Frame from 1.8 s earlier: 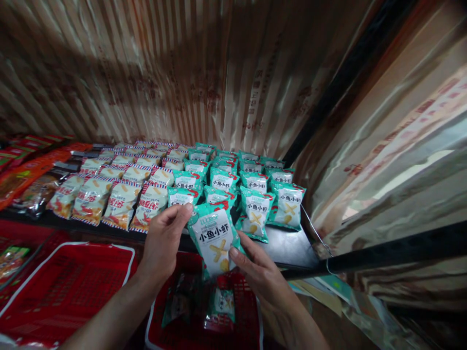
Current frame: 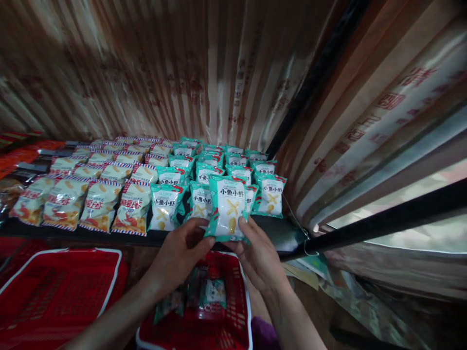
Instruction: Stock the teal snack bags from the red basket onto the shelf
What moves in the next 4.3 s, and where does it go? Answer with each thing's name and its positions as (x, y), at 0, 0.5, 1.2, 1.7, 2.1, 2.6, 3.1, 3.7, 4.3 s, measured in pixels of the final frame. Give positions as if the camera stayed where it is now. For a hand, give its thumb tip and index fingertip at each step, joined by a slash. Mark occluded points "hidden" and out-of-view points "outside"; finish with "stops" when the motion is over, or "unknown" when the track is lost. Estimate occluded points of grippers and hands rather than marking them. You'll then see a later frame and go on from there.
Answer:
teal snack bag: (230, 207) (229, 211) (216, 205) (218, 205) (213, 209) (216, 209) (213, 214) (283, 204) (291, 204)
left hand: (215, 236)/(213, 228) (209, 230)/(209, 222) (204, 225)/(197, 214) (210, 225)/(202, 215) (205, 221)/(199, 216) (211, 226)/(203, 218) (209, 224)/(205, 213) (272, 250)/(257, 212) (287, 247)/(275, 211)
right hand: (238, 217)/(232, 210) (237, 219)/(232, 207) (230, 230)/(231, 206) (226, 231)/(229, 206) (224, 234)/(227, 207) (229, 233)/(229, 207) (228, 238)/(227, 210) (295, 218)/(286, 202) (294, 221)/(314, 200)

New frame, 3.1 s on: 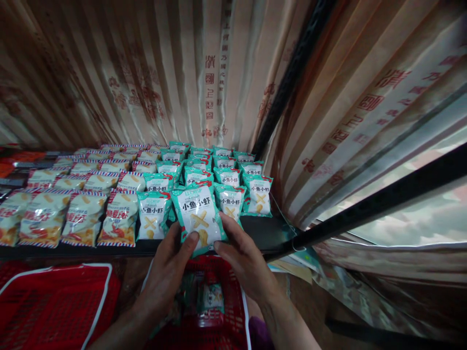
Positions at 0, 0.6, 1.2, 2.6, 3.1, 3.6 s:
teal snack bag: (199, 218) (263, 203) (273, 202) (265, 208) stops
left hand: (196, 228)/(193, 217) (257, 250)/(243, 213) (274, 245)/(261, 210) (256, 242)/(259, 216) stops
right hand: (215, 242)/(214, 213) (278, 216)/(269, 201) (279, 219)/(296, 197) (271, 224)/(278, 208) stops

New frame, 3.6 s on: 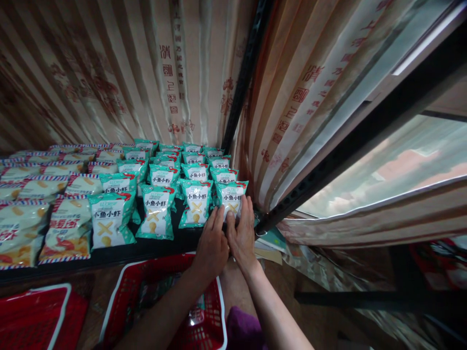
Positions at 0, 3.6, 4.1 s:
teal snack bag: hidden (150, 297) (151, 270)
left hand: (220, 234)/(223, 208) (144, 303)/(157, 274) (144, 280)/(146, 244)
right hand: (232, 213)/(242, 196) (173, 292)/(163, 283) (165, 316)/(154, 236)

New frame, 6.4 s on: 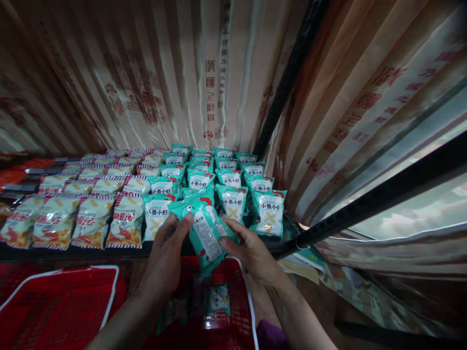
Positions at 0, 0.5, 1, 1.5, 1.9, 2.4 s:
teal snack bag: (204, 230) (198, 226) (199, 227) (197, 228) (195, 227) (192, 223)
left hand: (190, 215)/(192, 216) (183, 221)/(184, 222) (181, 228)/(184, 216) (180, 228)/(184, 212) (182, 224)/(186, 225) (177, 225)/(183, 226)

